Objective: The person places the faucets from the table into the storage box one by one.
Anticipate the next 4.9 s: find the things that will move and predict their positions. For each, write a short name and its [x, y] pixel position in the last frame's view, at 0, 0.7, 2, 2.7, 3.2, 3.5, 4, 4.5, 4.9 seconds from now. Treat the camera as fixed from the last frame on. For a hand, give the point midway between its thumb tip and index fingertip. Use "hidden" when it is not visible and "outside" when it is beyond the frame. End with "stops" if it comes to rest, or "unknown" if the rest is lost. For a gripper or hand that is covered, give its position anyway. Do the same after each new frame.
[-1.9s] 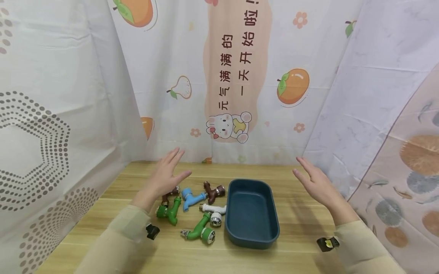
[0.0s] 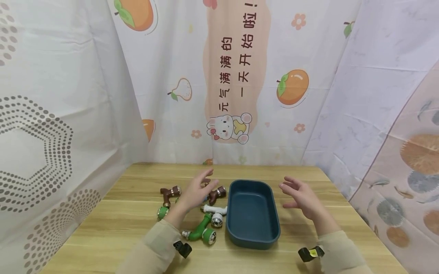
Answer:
left hand: [214, 175] [219, 183] [222, 193] [221, 192] [214, 184] [207, 180] [195, 174] [182, 171] [175, 173]
right hand: [282, 182] [274, 192] [270, 198] stops

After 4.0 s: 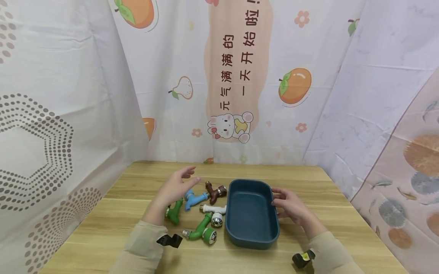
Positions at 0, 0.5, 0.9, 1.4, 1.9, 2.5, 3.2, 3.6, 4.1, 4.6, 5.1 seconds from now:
left hand: [196, 173] [182, 171] [176, 172] [170, 178] [164, 186] [164, 204] [164, 213] stops

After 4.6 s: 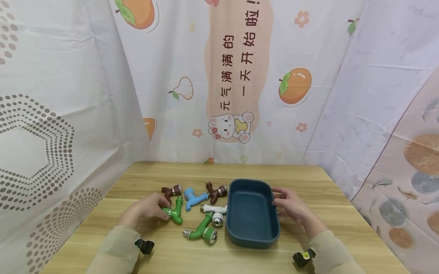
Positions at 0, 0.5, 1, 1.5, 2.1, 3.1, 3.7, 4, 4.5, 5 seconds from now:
green plastic faucet: [175, 213] [173, 214] [175, 205] [180, 192] [186, 184] [202, 178] [211, 179] [217, 178] [229, 181] [240, 185]
left hand: [165, 217] [163, 216] [165, 209] [171, 195] [178, 186] [195, 179] [204, 179] [210, 179] [221, 182] [234, 185]

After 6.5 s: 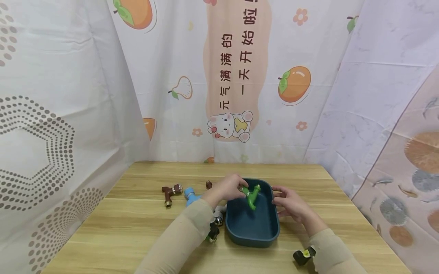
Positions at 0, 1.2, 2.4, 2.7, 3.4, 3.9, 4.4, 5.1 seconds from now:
green plastic faucet: [252, 196] [248, 208] stops
left hand: [246, 194] [241, 192] [225, 194] [220, 195] [210, 201] [203, 209] [199, 215] [198, 224]

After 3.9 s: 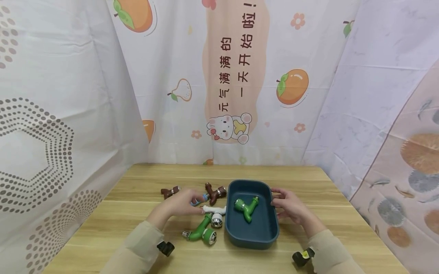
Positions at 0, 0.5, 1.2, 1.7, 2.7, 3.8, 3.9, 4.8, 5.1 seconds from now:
green plastic faucet: [201, 231] [201, 231] [201, 231] [201, 231] [198, 226] [197, 225] [197, 225] [195, 220] [195, 215]
left hand: [202, 211] [198, 217] [197, 226] [197, 229] [194, 229] [192, 232] [191, 232] [192, 226] [191, 220]

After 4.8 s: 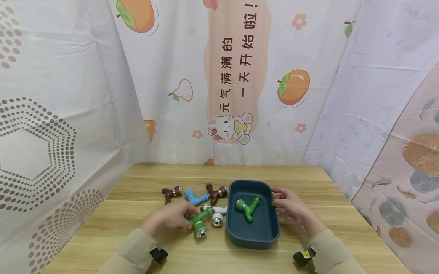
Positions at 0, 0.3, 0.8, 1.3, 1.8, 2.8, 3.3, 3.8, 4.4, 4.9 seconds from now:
green plastic faucet: [197, 219] [197, 214] [197, 206] [197, 199] [199, 197] [207, 194] [213, 192] [220, 191] [226, 188] [231, 186]
left hand: [193, 226] [192, 220] [193, 212] [193, 204] [195, 203] [203, 199] [210, 197] [217, 195] [223, 193] [228, 190]

